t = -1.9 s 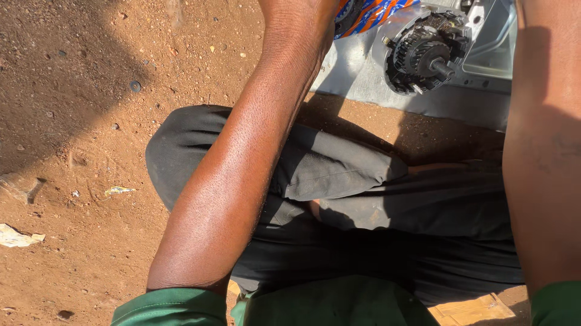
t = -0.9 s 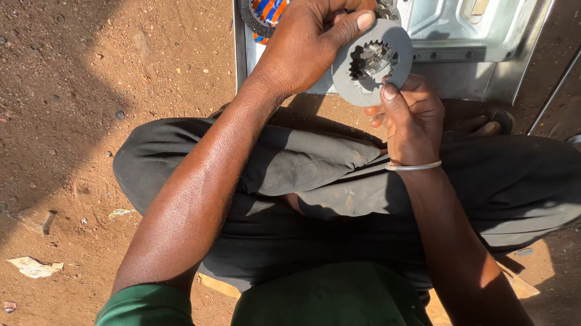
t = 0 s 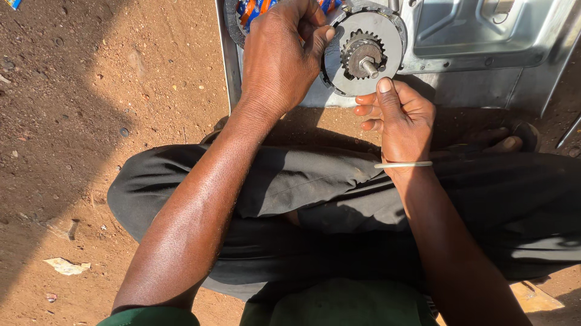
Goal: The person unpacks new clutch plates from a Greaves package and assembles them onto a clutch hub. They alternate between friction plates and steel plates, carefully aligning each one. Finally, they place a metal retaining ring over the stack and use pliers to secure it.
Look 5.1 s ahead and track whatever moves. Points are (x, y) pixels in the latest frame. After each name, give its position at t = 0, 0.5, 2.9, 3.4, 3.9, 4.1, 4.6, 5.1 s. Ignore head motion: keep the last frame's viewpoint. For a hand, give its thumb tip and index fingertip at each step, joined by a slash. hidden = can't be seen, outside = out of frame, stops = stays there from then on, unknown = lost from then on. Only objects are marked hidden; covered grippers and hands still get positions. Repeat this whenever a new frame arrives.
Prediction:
black friction clutch plate: hidden hidden hidden hidden outside outside (366, 64) (371, 43)
left hand: (330, 30)/(318, 27) (335, 47)/(343, 20) outside outside outside outside (334, 33)/(336, 36) (330, 42)/(332, 29)

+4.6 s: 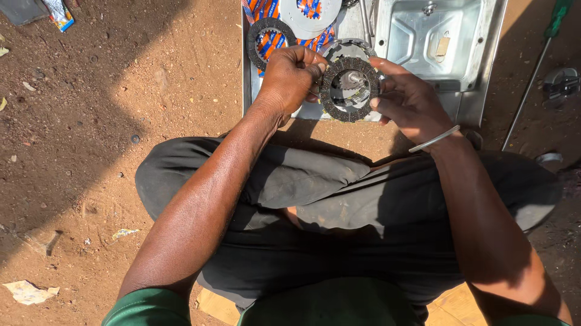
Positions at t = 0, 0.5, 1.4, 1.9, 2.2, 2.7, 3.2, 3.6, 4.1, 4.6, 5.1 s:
black friction clutch plate: (350, 90) (351, 77) (349, 75) (351, 74) (352, 72) (356, 72) (353, 75) stops
left hand: (325, 66)/(326, 69) (321, 73)/(323, 64) (323, 76)/(319, 71) (327, 72)/(318, 66) (326, 68)/(320, 58) (326, 69)/(320, 59) (321, 59)/(319, 58) (327, 65)/(319, 63) (320, 68)/(317, 65) stops
right hand: (373, 103)/(372, 62) (377, 91)/(382, 83) (375, 91)/(381, 87) (362, 114)/(361, 98) (363, 111)/(357, 97) (367, 106)/(363, 94) (368, 109)/(362, 96) (365, 107)/(361, 97) (365, 104)/(359, 97) (364, 107)/(363, 101) (357, 112)/(357, 94)

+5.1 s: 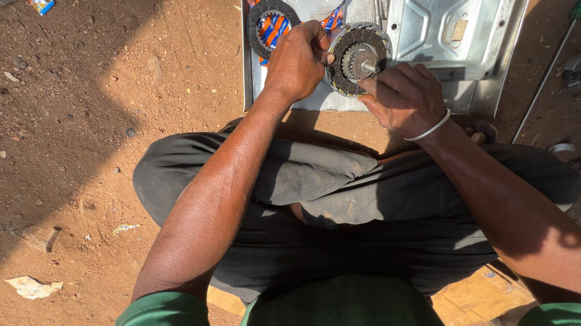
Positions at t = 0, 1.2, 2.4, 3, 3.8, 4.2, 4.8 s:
grey steel clutch plate with inner teeth: (316, 4) (316, 4) (316, 4) (316, 4) (316, 4) outside outside
left hand: (332, 59)/(321, 53) (328, 58)/(319, 56) (334, 73)/(324, 79) (329, 77)/(320, 81) (326, 67)/(309, 70) outside outside
right hand: (364, 101)/(365, 82) (371, 97)/(378, 85) (383, 79)/(390, 63) (377, 83)/(385, 75) (387, 68)/(402, 60) outside outside

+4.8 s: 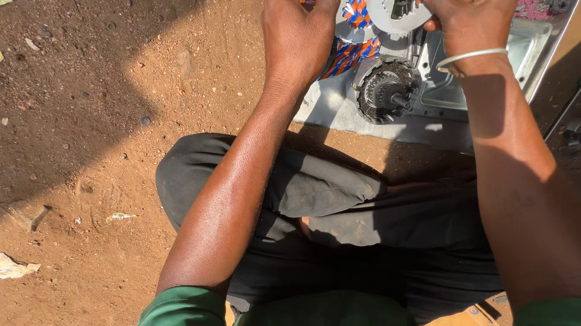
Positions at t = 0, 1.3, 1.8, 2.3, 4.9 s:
grey steel clutch plate with inner teeth: (399, 6) (402, 124) (381, 96) (380, 92) (383, 90)
left hand: outside (386, 44)/(392, 108) (359, 79)/(339, 89) (361, 84)/(346, 71) (350, 25)/(336, 27)
right hand: outside (417, 142)/(434, 141) (399, 108)/(398, 103) (395, 106)/(396, 108) unknown

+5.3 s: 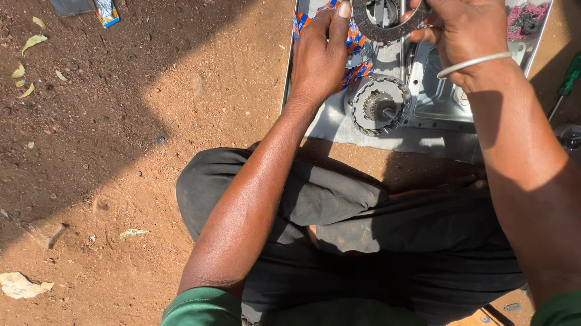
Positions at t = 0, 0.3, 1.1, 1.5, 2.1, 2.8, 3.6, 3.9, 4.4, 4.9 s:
black friction clutch plate: hidden (403, 90) (390, 106) (411, 118) (377, 105) (375, 103) (381, 101) stops
grey steel clutch plate with inner teeth: (348, 45) (348, 45) (348, 45) (348, 45) (348, 45) (348, 45) (348, 45) (348, 45) (351, 37) (388, 19)
left hand: (345, 13)/(342, 33) (351, 37)/(358, 79) (363, 64)/(358, 92) (375, 82)/(387, 86) (357, 96)/(344, 100) (354, 97)/(340, 91) (359, 116)/(343, 87) (360, 114)/(338, 84) (359, 74)/(335, 61) (336, 13)/(330, 36)

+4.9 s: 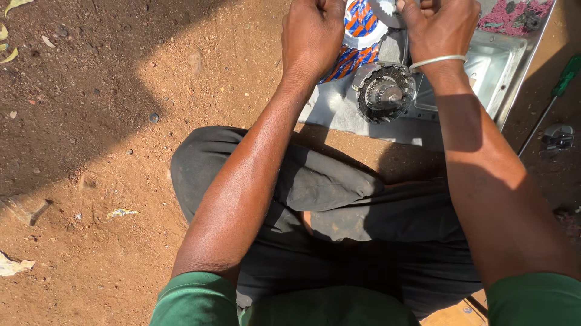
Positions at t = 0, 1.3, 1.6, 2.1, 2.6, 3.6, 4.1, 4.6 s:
grey steel clutch plate with inner teeth: (396, 5) (383, 96) (384, 97) (383, 96) (383, 96) (389, 94) stops
left hand: outside/(335, 19) (358, 73)/(350, 68) (359, 88)/(353, 71) (359, 91)/(358, 70) (354, 90)/(356, 68) (370, 84)/(374, 61) (390, 46)/(380, 19) (381, 74)/(362, 86)
right hand: (406, 11)/(416, 13) (382, 125)/(375, 125) (385, 125)/(378, 126) (389, 121)/(385, 125) (385, 119)/(383, 126) outside/(413, 1) outside (434, 81)/(428, 70)

